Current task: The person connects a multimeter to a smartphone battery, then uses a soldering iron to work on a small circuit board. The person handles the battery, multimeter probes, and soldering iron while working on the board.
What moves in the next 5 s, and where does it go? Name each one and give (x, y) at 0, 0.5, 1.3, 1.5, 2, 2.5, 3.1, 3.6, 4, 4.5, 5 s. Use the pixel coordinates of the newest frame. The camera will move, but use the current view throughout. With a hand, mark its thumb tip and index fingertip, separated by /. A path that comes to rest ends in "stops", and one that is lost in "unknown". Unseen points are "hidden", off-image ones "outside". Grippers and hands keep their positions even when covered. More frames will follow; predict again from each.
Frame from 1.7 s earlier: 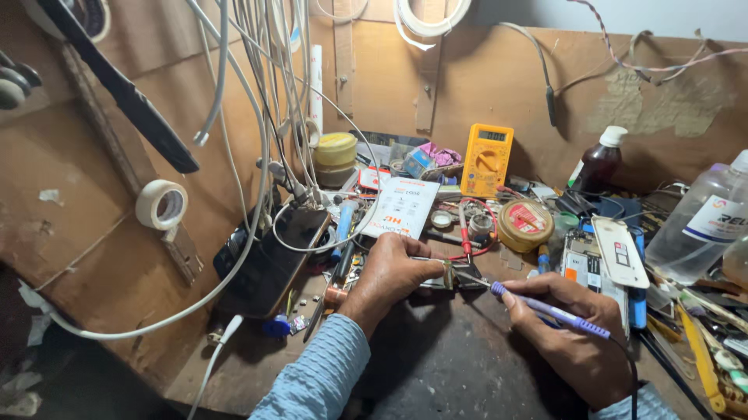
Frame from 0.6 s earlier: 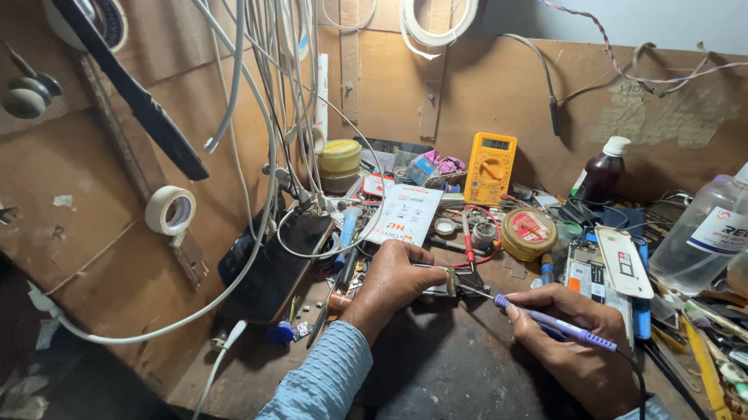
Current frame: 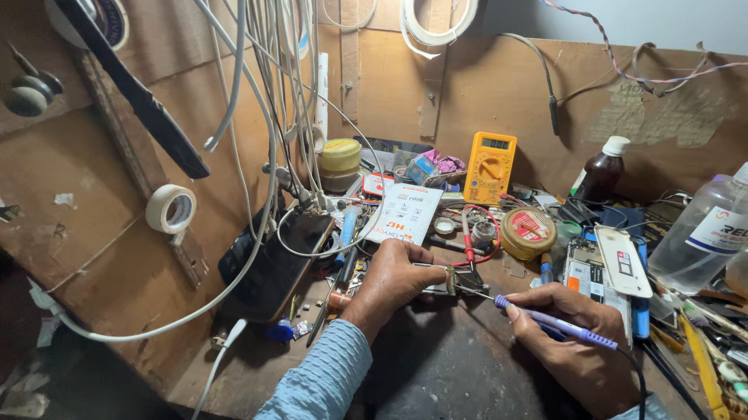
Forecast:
purple soldering iron: (543, 317) (545, 317) (545, 317) (543, 317) (543, 317) (543, 317) (543, 316) (540, 316) (540, 315) (543, 316) (556, 305)
right hand: (512, 316)/(511, 301) (514, 315)/(512, 298) (513, 316)/(512, 298) (512, 315)/(510, 299) (513, 315)/(510, 299) (512, 316)/(511, 297) (512, 315)/(510, 296) (511, 314)/(510, 296) (511, 315)/(509, 296) (512, 315)/(512, 296) (530, 297)/(524, 283)

